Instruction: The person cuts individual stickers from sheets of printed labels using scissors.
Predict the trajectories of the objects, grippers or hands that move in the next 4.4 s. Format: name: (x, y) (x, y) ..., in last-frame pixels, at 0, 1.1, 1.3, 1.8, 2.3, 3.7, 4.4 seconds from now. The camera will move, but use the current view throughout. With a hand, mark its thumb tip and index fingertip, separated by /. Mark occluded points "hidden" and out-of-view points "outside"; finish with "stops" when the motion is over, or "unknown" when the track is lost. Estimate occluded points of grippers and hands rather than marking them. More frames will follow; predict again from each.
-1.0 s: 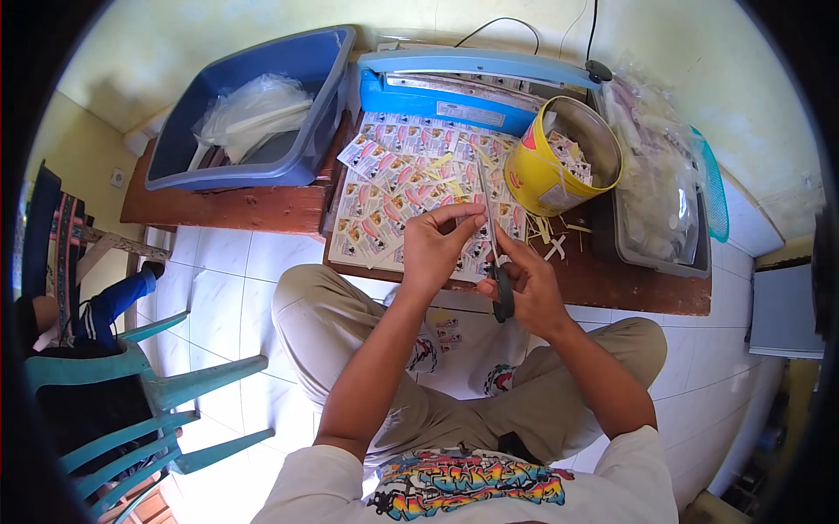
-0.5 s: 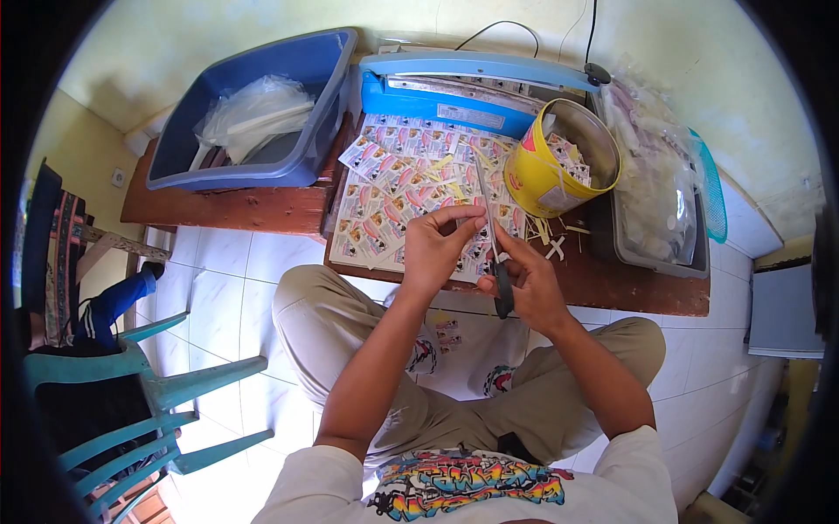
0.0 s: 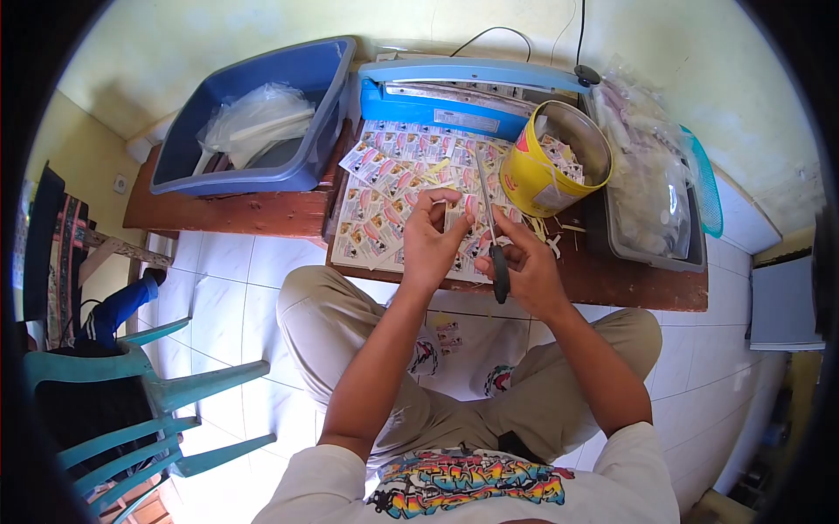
black-handled scissors: (493, 236) (522, 202) (510, 212) (500, 220) (492, 226) stops
small pink sticker piece: (468, 206) (488, 180) (486, 185) (478, 188) (471, 185) (475, 187) (478, 188)
left hand: (471, 215)/(461, 198) (477, 186)/(486, 165) (475, 193)/(483, 171) (477, 192)/(476, 178) stops
right hand: (475, 265)/(494, 206) (498, 236)/(515, 175) (489, 245)/(508, 183) (480, 256)/(496, 193) (479, 268)/(489, 200) (488, 268)/(491, 209) (488, 270)/(495, 207)

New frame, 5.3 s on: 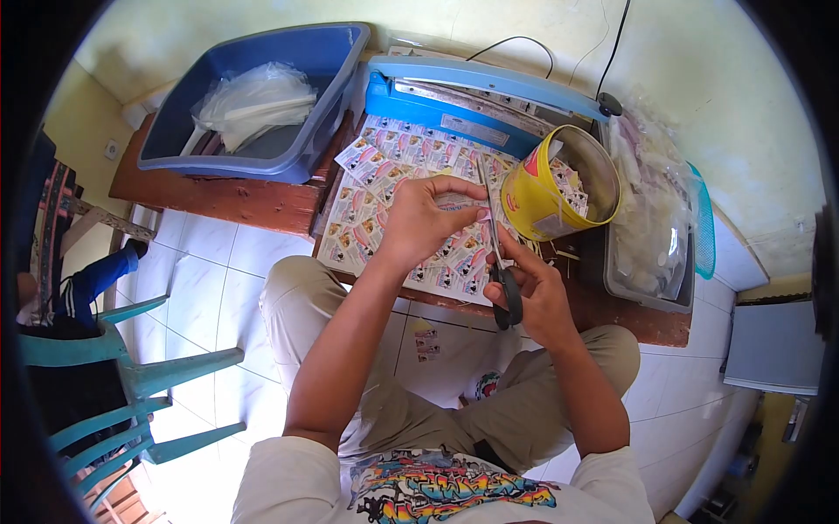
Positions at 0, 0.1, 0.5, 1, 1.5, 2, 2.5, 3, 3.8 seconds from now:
left hand: (482, 216)/(478, 200) (484, 218)/(480, 202) (487, 218)/(484, 202) (489, 221)/(486, 205) (487, 223)/(485, 208) (488, 225)/(483, 210) (488, 225)/(486, 210) (488, 226)/(485, 209) (472, 215)/(466, 186)

